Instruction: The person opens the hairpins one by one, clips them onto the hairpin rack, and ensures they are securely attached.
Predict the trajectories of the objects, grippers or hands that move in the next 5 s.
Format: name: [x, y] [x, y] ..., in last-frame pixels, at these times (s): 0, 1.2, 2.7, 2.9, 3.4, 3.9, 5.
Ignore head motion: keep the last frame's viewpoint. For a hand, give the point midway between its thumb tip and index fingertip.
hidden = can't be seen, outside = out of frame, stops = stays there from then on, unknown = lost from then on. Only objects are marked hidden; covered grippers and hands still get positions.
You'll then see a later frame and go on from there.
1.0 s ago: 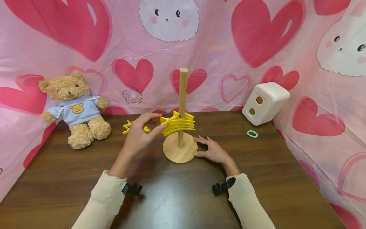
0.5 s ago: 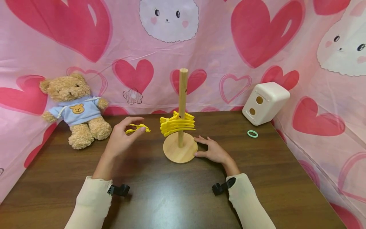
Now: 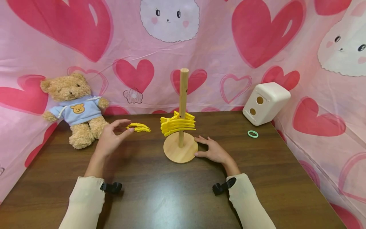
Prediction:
yellow hairpin clip: [138, 129] [138, 130] [140, 128] [141, 122] [145, 117] [146, 113] [157, 111]
left hand: [130, 125] [127, 132] [129, 129] [129, 126] [130, 119] [131, 115] [146, 113]

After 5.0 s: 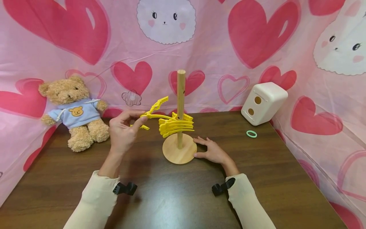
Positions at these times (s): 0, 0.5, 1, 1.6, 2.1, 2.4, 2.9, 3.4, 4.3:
yellow hairpin clip: [155, 112] [169, 113] [175, 116] stops
left hand: [144, 114] [157, 116] [164, 117] [164, 119] [159, 119] [150, 120] [136, 121] [130, 122] [127, 127]

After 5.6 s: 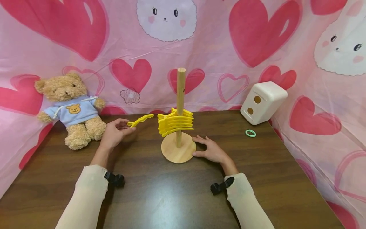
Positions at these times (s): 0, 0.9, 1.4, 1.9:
yellow hairpin clip: [141, 120] hidden hidden [172, 110]
left hand: [130, 125] [125, 110] [141, 113] [159, 116]

